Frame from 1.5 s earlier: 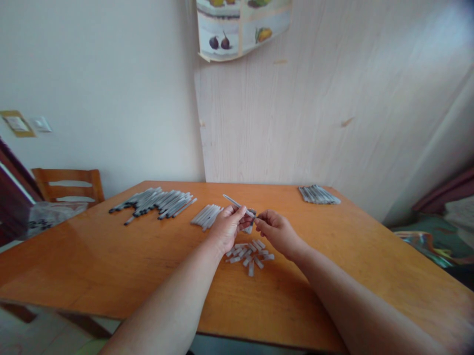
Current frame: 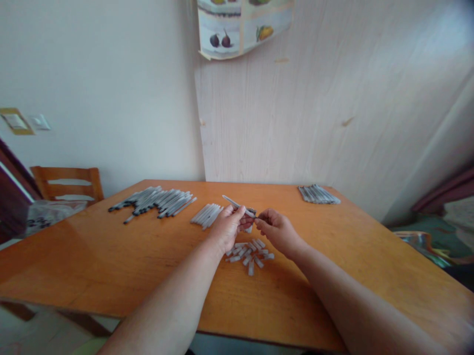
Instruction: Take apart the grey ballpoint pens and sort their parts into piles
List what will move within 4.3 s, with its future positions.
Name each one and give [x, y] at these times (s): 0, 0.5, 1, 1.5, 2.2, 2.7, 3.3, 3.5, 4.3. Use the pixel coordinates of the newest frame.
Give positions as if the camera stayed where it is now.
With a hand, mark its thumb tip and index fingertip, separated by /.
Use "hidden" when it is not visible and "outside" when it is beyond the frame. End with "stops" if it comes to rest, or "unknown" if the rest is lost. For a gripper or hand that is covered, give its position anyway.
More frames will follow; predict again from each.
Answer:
grey pen barrel: [237, 205] [237, 205] [234, 206] [230, 204] [230, 203] [230, 204] [234, 205] [236, 206] [206, 199]
small black pen tip: [256, 218] [255, 218] [257, 219] [279, 217] hidden hidden hidden hidden hidden
left hand: [246, 207]/[245, 211] [246, 207]/[245, 211] [241, 205]/[240, 209] [237, 204]/[236, 208] [237, 203]/[236, 208] [237, 204]/[236, 208] [242, 205]/[241, 209] [244, 207]/[243, 210] [211, 196]/[212, 200]
right hand: [255, 220]/[260, 223] [256, 221]/[259, 224] [258, 223]/[260, 223] [279, 219]/[281, 220] [277, 231]/[276, 228] [277, 230]/[277, 225] [264, 220]/[265, 224] [257, 222]/[259, 226] [268, 212]/[268, 218]

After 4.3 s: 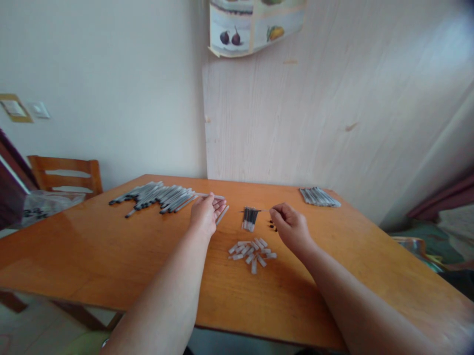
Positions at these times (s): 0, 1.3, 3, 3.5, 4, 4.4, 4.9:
grey pen barrel: [210, 196] [220, 199] [213, 196] [197, 188] hidden hidden hidden
thin ink refill: [256, 210] [254, 219] stops
left hand: [215, 193]/[216, 197] [228, 197]/[229, 202] [225, 200]/[220, 198] [201, 195]/[201, 191] unknown
right hand: [273, 212]/[271, 217] [256, 225]/[253, 222] [257, 225]/[255, 225] [260, 225]/[257, 225] stops

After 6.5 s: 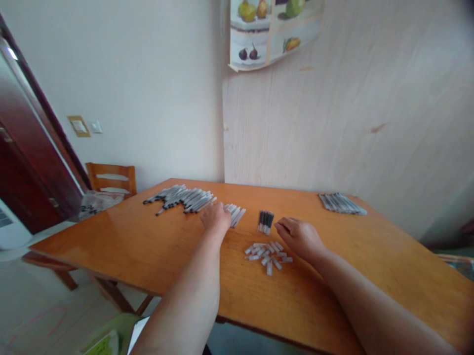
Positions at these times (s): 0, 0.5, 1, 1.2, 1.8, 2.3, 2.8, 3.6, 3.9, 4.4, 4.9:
grey pen barrel: hidden hidden hidden hidden hidden hidden hidden [228, 191] [277, 193] [284, 212] [279, 217]
translucent pen cap: hidden hidden hidden hidden hidden hidden hidden [244, 184] [297, 185] [303, 205] [286, 212]
right hand: [278, 226]/[281, 233] [279, 226]/[285, 235] [277, 227]/[284, 235] [276, 228]/[283, 237] [275, 230]/[281, 237] [275, 230]/[281, 237] [275, 229]/[282, 237] [283, 219]/[286, 227] [293, 209]/[289, 212] [307, 201]/[300, 211] [290, 208]/[286, 222]

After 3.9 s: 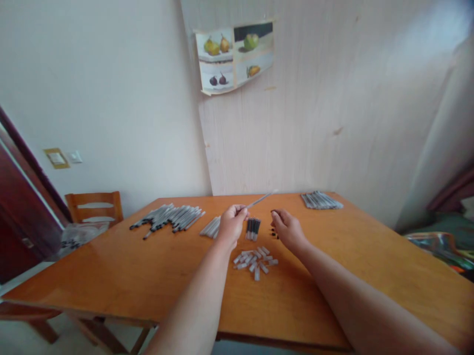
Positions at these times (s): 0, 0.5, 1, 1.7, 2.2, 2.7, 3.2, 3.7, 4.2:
grey pen barrel: [257, 201] [266, 218] [261, 224] [260, 226] [258, 228] [256, 236] [240, 225] stops
translucent pen cap: [273, 191] [281, 210] [267, 218] [268, 216] [268, 217] [276, 208] [273, 219] [270, 246] hidden
left hand: [245, 211]/[245, 210] [257, 224]/[256, 225] [265, 229]/[263, 231] [268, 225]/[264, 230] [266, 224]/[263, 230] [264, 226]/[263, 231] [245, 216]/[246, 219] [242, 216]/[244, 218] [239, 218]/[241, 217]
right hand: [273, 214]/[271, 217] [283, 205]/[280, 215] [268, 214]/[268, 227] [271, 210]/[271, 223] [271, 210]/[271, 223] [282, 204]/[281, 214] [270, 219]/[273, 224] [271, 244]/[276, 250] [272, 243]/[274, 249]

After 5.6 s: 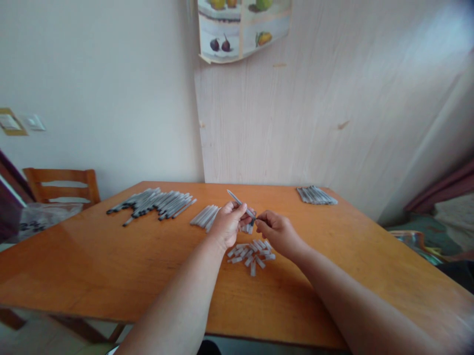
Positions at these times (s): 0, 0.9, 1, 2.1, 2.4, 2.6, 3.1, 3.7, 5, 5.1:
grey pen barrel: [240, 203] [240, 205] [240, 205] [243, 203] [241, 203] [240, 205] [241, 204] [241, 204] [230, 205] [230, 206]
small black pen tip: [255, 219] [257, 219] [257, 219] [258, 219] [257, 219] [256, 219] [258, 218] [259, 216] [276, 209] [279, 213]
right hand: [257, 223]/[257, 226] [258, 217]/[259, 229] [258, 217]/[259, 227] [257, 220]/[258, 225] [256, 222]/[258, 225] [257, 223]/[258, 225] [258, 222]/[260, 223] [260, 221]/[259, 224] [277, 214]/[277, 214] [280, 215]/[279, 216]

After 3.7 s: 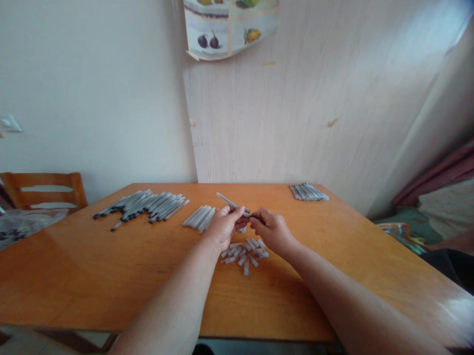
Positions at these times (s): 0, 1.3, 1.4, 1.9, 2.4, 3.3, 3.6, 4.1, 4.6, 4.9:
grey pen barrel: [233, 204] [222, 206] [223, 206] [221, 205] [222, 204] [230, 206] [217, 203] [201, 203] [206, 204] [208, 204]
small black pen tip: [251, 215] [269, 208] [272, 211] hidden hidden hidden hidden hidden hidden hidden
thin ink refill: hidden hidden hidden hidden hidden [249, 219] [243, 212] [248, 202] [250, 211] [250, 214]
left hand: [246, 207]/[242, 211] [233, 205]/[233, 208] [233, 205]/[232, 208] [233, 205]/[232, 207] [234, 206]/[232, 208] [241, 209]/[239, 211] [228, 203]/[226, 205] [211, 200]/[211, 202] [219, 202]/[218, 205] [221, 202]/[219, 206]
right hand: [252, 220]/[252, 223] [270, 212]/[270, 213] [273, 213]/[272, 214] [277, 228]/[273, 227] [276, 230]/[272, 227] [253, 222]/[256, 229] [257, 217]/[258, 225] [265, 209]/[264, 211] [261, 216]/[262, 219] [256, 218]/[258, 221]

